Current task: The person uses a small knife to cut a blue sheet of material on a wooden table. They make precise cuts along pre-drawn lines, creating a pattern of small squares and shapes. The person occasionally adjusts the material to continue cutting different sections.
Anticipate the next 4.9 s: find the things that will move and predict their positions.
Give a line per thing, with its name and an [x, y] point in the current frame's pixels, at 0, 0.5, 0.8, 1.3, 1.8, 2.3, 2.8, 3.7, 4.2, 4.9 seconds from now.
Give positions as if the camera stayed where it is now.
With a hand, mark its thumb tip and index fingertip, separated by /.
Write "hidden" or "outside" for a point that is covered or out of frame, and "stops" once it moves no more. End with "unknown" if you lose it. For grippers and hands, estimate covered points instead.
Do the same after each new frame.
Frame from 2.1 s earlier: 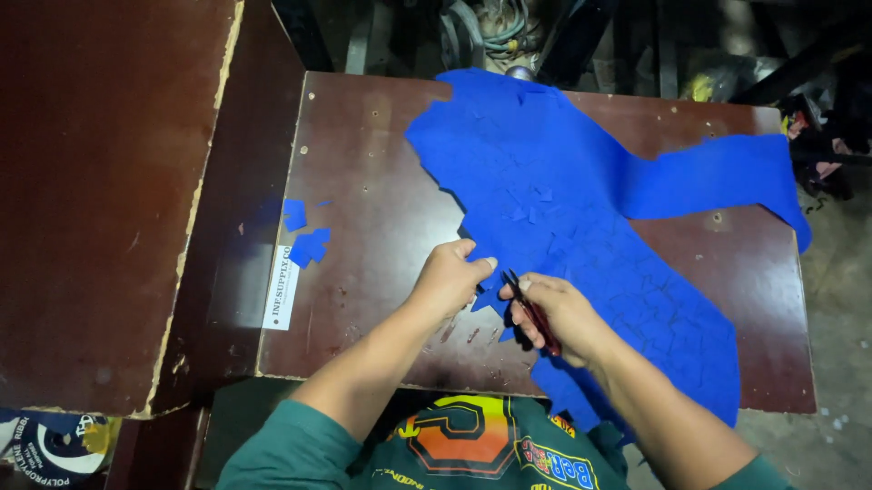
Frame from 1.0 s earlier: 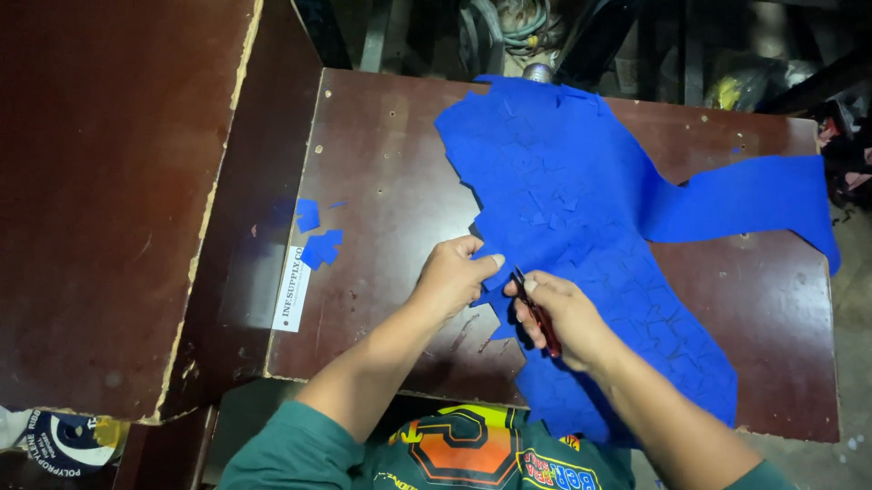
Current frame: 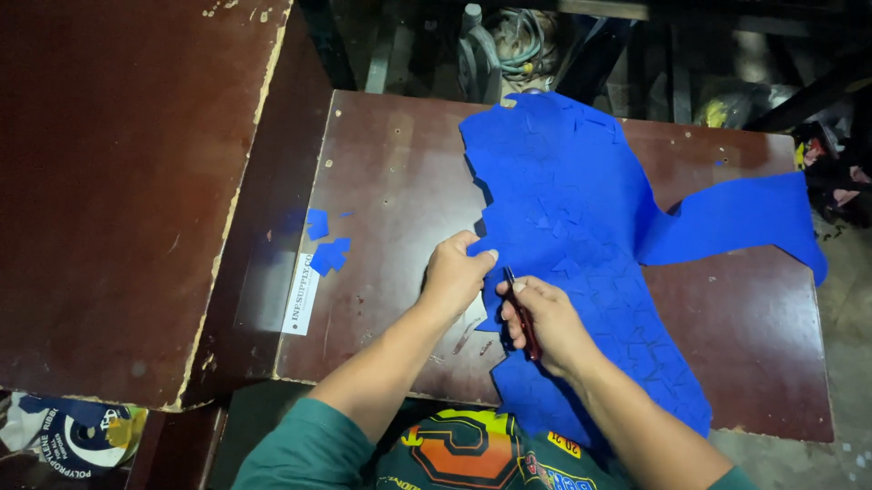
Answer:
large blue fabric sheet: [586, 245] [584, 241] [579, 240] [576, 239] [575, 238] [575, 236] [575, 239] [569, 237] stops
red-handled thread snips: [522, 314] [523, 307] [523, 299] [524, 300] [523, 298] [522, 300] [519, 299] stops
left hand: [493, 258]/[492, 258] [489, 253]/[490, 254] [485, 255]/[486, 257] [487, 254]/[486, 259] [499, 258]/[492, 257] [486, 256]/[482, 256] [483, 253]/[480, 246] stops

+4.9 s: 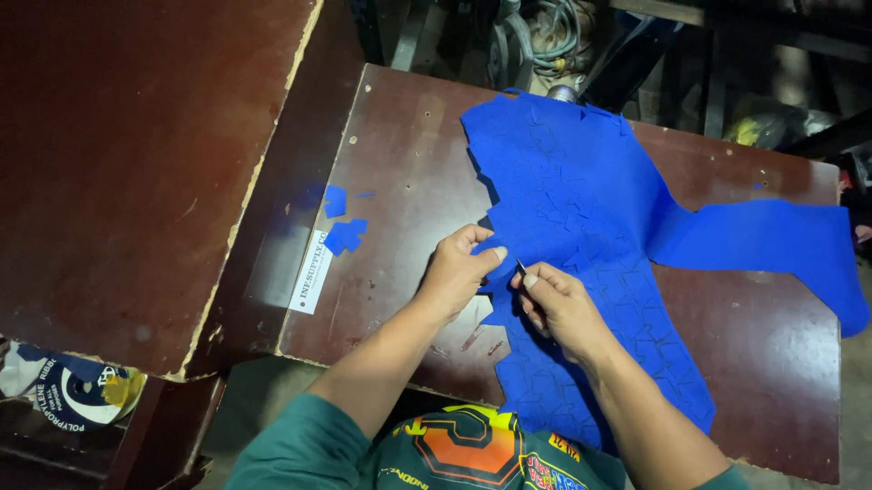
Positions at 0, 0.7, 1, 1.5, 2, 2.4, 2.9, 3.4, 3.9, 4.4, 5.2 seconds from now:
red-handled thread snips: [535, 298] [530, 292] [530, 291] [529, 287] [527, 285] [525, 282] [524, 280] [526, 279] [532, 282] [524, 267] [519, 262]
left hand: [502, 250]/[501, 242] [507, 254]/[505, 243] [504, 253]/[501, 244] [506, 256]/[503, 245] [509, 256]/[504, 245] [509, 258]/[504, 247] [507, 259]/[503, 247] [508, 263]/[503, 248] [503, 246]/[499, 239] [485, 247]/[482, 237] [485, 242]/[489, 247]
right hand: [525, 278]/[512, 286] [524, 274]/[508, 281] [524, 275]/[509, 281] [522, 268]/[510, 279] [521, 269]/[512, 281] [519, 263]/[509, 279] [517, 262]/[507, 273] [521, 263]/[508, 269] [530, 265]/[514, 265] [514, 255]/[505, 269] [513, 252]/[502, 264]

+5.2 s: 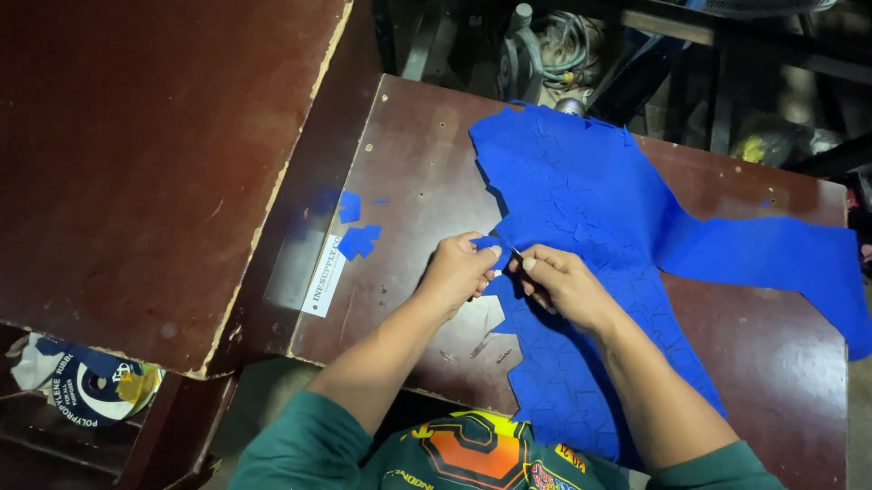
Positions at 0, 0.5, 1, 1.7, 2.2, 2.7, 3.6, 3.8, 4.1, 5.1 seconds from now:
red-handled thread snips: [530, 272] [528, 271] [528, 272] [543, 285] [544, 289] [544, 288] [542, 284] [541, 286] [543, 293] [531, 292]
small blue fabric cutout: [490, 249] [490, 251] [492, 255] [490, 254] [490, 254] [492, 253] [491, 253] [502, 259] [510, 260] [502, 267]
left hand: [496, 251]/[500, 256] [497, 255]/[499, 258] [500, 263]/[501, 264] [496, 267]/[499, 257] [474, 234]/[491, 249] [483, 240]/[496, 245] [497, 260]/[500, 253] [507, 265]/[507, 262] stops
right hand: [524, 262]/[513, 274] [523, 264]/[513, 272] [521, 263]/[510, 271] [541, 272]/[526, 274] [544, 282]/[528, 279] [545, 281]/[528, 279] [545, 277]/[528, 275] [541, 279]/[524, 276] [544, 281]/[528, 276] [531, 289]/[515, 289]

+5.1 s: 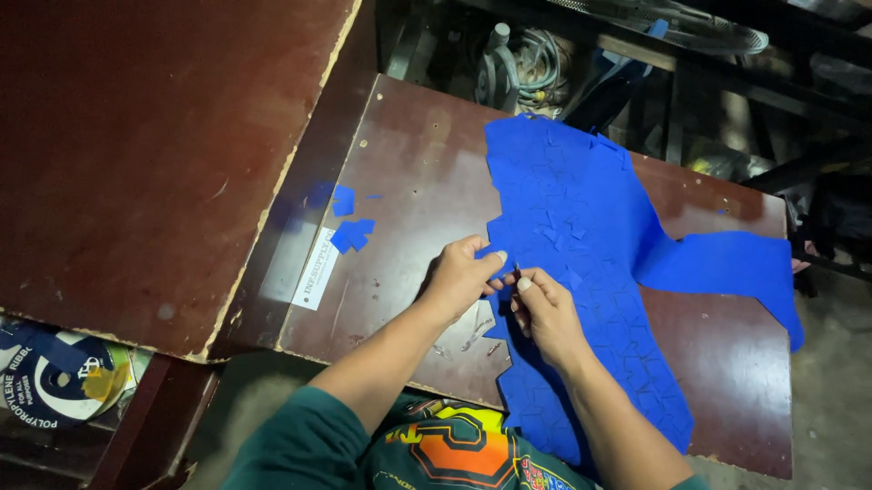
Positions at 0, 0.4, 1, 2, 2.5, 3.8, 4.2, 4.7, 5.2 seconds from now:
red-handled thread snips: [522, 286] [523, 283] [522, 284] [520, 282] [522, 285] [541, 289] [559, 272] [571, 268] [556, 296]
small blue fabric cutout: [497, 260] [498, 259] [498, 260] [496, 261] [500, 265] [498, 264] [519, 270] [524, 265] [525, 261]
left hand: [504, 258]/[503, 264] [504, 257]/[505, 263] [506, 259]/[503, 265] [504, 260]/[503, 266] [510, 263]/[506, 269] [496, 278]/[502, 267] [517, 278]/[513, 267] [521, 271]/[520, 269] [519, 270]/[515, 269]
right hand: [522, 282]/[507, 283] [523, 279]/[509, 281] [522, 279]/[508, 281] [521, 279]/[507, 281] [522, 279]/[508, 283] [549, 264]/[527, 261] [538, 268]/[546, 254] [552, 259]/[559, 251] [561, 281]/[543, 269]

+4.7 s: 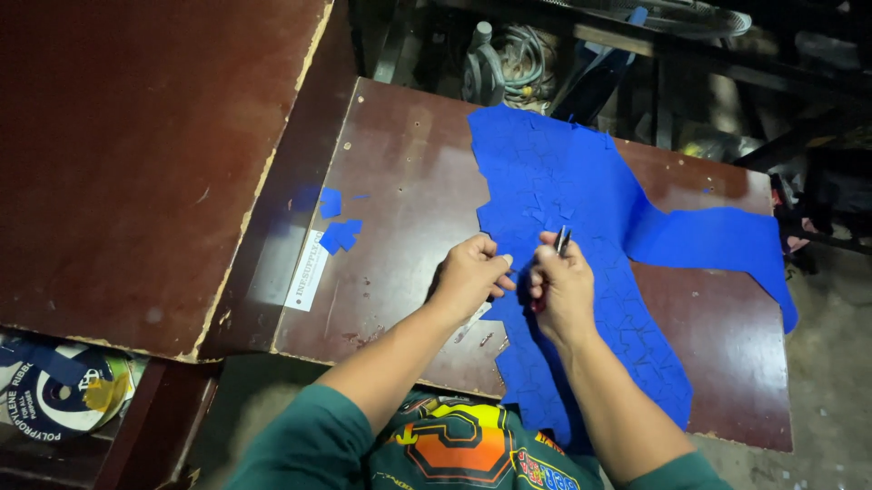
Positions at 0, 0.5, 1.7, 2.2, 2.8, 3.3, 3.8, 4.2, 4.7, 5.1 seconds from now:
red-handled thread snips: [556, 255] [544, 283] [531, 286] [540, 286] [532, 287] stops
right hand: [537, 247]/[544, 239] [547, 269]/[529, 257] [532, 274]/[514, 273] [542, 270]/[523, 268] [534, 281]/[518, 283] [532, 279]/[517, 282] [532, 281]/[518, 285] [533, 278]/[521, 289] [532, 278]/[523, 292] [534, 280]/[527, 295]

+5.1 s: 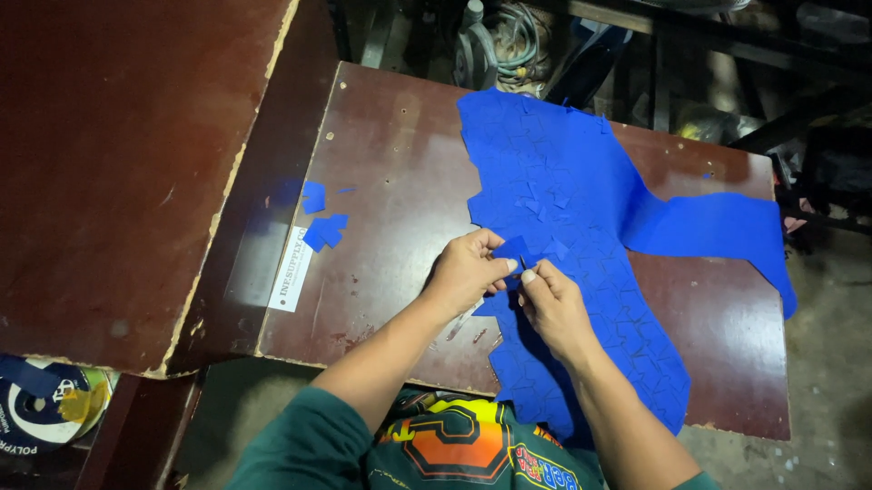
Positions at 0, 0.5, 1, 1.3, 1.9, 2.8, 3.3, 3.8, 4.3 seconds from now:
red-handled thread snips: [527, 278] [527, 277] [533, 284] [542, 290] [531, 287] stops
left hand: [509, 267]/[510, 256] [510, 269]/[513, 258] [507, 263]/[508, 251] [502, 254]/[506, 246] [502, 251]/[508, 246] stops
right hand: [529, 274]/[522, 289] [529, 273]/[524, 290] [533, 271]/[523, 284] [544, 274]/[525, 270] [530, 276]/[511, 274] stops

